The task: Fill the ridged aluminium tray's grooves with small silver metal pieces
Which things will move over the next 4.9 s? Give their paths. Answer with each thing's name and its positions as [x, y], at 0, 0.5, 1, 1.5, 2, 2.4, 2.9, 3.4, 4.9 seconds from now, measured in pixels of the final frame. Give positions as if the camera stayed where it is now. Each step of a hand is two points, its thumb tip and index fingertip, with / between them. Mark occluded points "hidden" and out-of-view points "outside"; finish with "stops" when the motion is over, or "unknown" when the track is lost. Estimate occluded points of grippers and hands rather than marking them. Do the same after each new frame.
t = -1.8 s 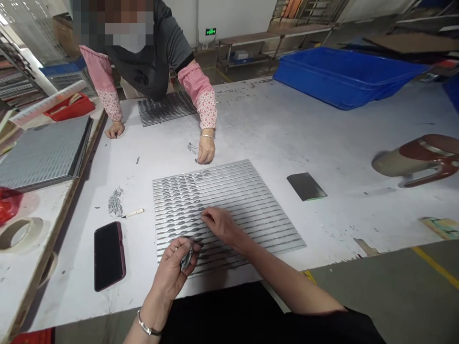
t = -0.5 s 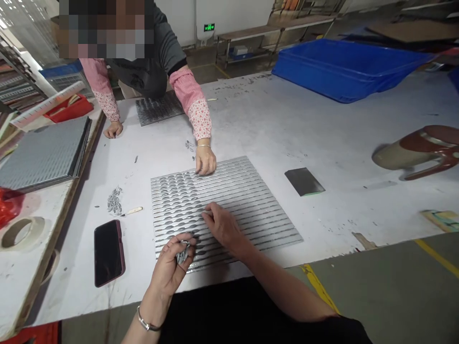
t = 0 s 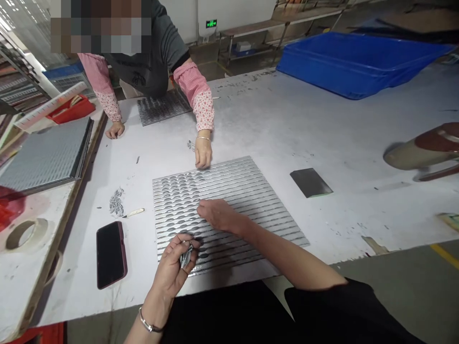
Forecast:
handful of small silver metal pieces: [186, 255] [197, 260] [197, 261] [186, 265] [202, 269] [184, 266] [198, 270] [189, 269] [195, 281]
left hand: [191, 242]/[188, 240] [200, 241]/[203, 243] [200, 247]/[201, 244] [192, 247]/[192, 247] [210, 252]/[206, 260] [189, 250]/[188, 248] [202, 255]/[202, 252] [195, 253]/[192, 253] [202, 267]/[202, 259]
right hand: [202, 213]/[205, 218] [208, 245]/[205, 244] [216, 229]/[212, 229] [206, 223]/[207, 226] [213, 257]/[210, 256] [209, 230]/[206, 232] [215, 233]/[214, 235] [212, 231]/[211, 235] [224, 245]/[219, 245]

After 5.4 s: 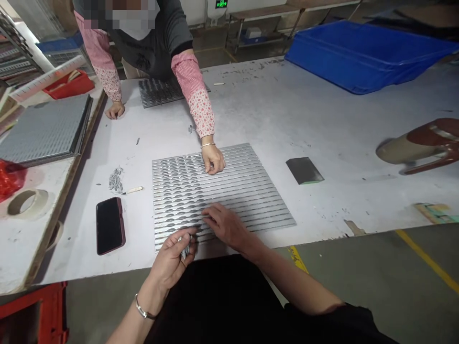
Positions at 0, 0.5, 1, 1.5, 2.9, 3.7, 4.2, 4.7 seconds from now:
handful of small silver metal pieces: [186, 249] [189, 251] [180, 251] [183, 251] [179, 244] [200, 258] [187, 264] [206, 248]
left hand: [191, 233]/[194, 232] [192, 232]/[198, 232] [186, 234]/[188, 241] [188, 234]/[192, 237] [185, 231]/[185, 229] [208, 243]/[210, 240] [194, 246]/[195, 248] [220, 240]/[212, 242]
right hand: [205, 218]/[203, 220] [219, 226]/[213, 225] [209, 218]/[211, 224] [214, 219]/[213, 224] [207, 216]/[208, 217] [224, 231]/[220, 231] [213, 226]/[210, 228] [217, 240]/[214, 242]

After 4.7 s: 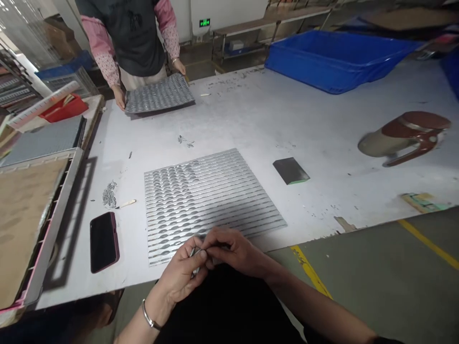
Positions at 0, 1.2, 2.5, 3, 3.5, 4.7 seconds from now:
handful of small silver metal pieces: [196, 258] [185, 208] [191, 207] [194, 220] [177, 214] [181, 218]
left hand: [208, 249]/[203, 251] [191, 194]/[187, 200] [186, 181]/[194, 199] [195, 199]/[196, 210] [184, 202]/[184, 202] [188, 204]/[186, 207]
right hand: [206, 249]/[203, 251] [195, 191]/[192, 191] [196, 208]/[197, 210] [204, 215]/[201, 221] [200, 189]/[197, 192] [201, 193]/[201, 192]

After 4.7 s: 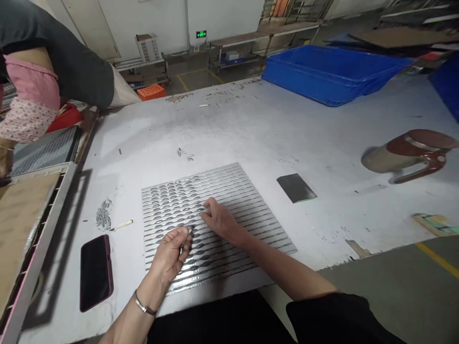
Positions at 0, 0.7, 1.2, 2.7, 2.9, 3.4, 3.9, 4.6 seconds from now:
handful of small silver metal pieces: [183, 246] [180, 247] [187, 252] [197, 263] [200, 265] [177, 256] [164, 233] [191, 182]
left hand: [191, 230]/[188, 231] [184, 229]/[184, 236] [194, 236]/[191, 242] [206, 249]/[202, 257] [208, 250]/[206, 258] [181, 239]/[182, 251] [170, 219]/[166, 228] [193, 179]/[190, 183]
right hand: [204, 213]/[204, 212] [204, 217]/[206, 224] [203, 232]/[203, 231] [211, 251]/[211, 244] [213, 252]/[210, 251] [210, 224]/[209, 227] [201, 200]/[202, 205] [196, 179]/[195, 182]

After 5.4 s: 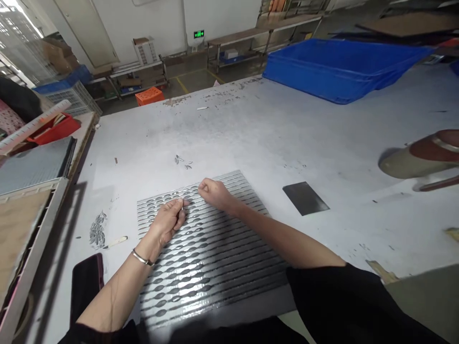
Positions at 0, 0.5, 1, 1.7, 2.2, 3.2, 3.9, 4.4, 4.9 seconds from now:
handful of small silver metal pieces: [181, 208] [202, 231] hidden hidden hidden hidden hidden hidden hidden
small cluster of silver metal pieces: [183, 161] [183, 161] [183, 161] [183, 161] [183, 161] [171, 159] [170, 165] [162, 185] [174, 308]
left hand: [186, 196]/[188, 205] [204, 226]/[198, 230] [176, 246]/[175, 229] [170, 231]/[176, 230] [164, 207]/[163, 204] [171, 159]/[172, 158] [174, 165]/[169, 166] [169, 174]/[165, 178] [179, 286]/[178, 286]
right hand: [201, 194]/[199, 195] [208, 235]/[208, 238] [212, 252]/[219, 259] [215, 253]/[212, 254] [212, 252]/[209, 255] [196, 164]/[191, 164] [179, 165]/[179, 165] [209, 196]/[207, 195] [214, 263]/[216, 272]

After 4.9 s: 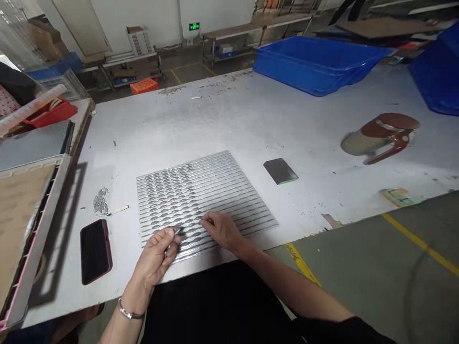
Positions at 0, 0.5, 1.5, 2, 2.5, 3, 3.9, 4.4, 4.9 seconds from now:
small cluster of silver metal pieces: [171, 244] [190, 248] [183, 257] [185, 241] [180, 198] [178, 188] [172, 186] [172, 188] [171, 190]
left hand: [175, 228]/[174, 234] [195, 244]/[193, 249] [189, 243]/[189, 241] [189, 232]/[187, 234] [183, 196]/[182, 188] [179, 185]/[180, 175] [173, 188]/[173, 183] [178, 186]/[176, 193] [194, 188]/[187, 190]
right hand: [204, 222]/[205, 228] [201, 243]/[198, 241] [206, 224]/[207, 224] [201, 218]/[202, 223] [197, 175]/[195, 177] [190, 173]/[187, 172] [196, 175]/[191, 177] unknown

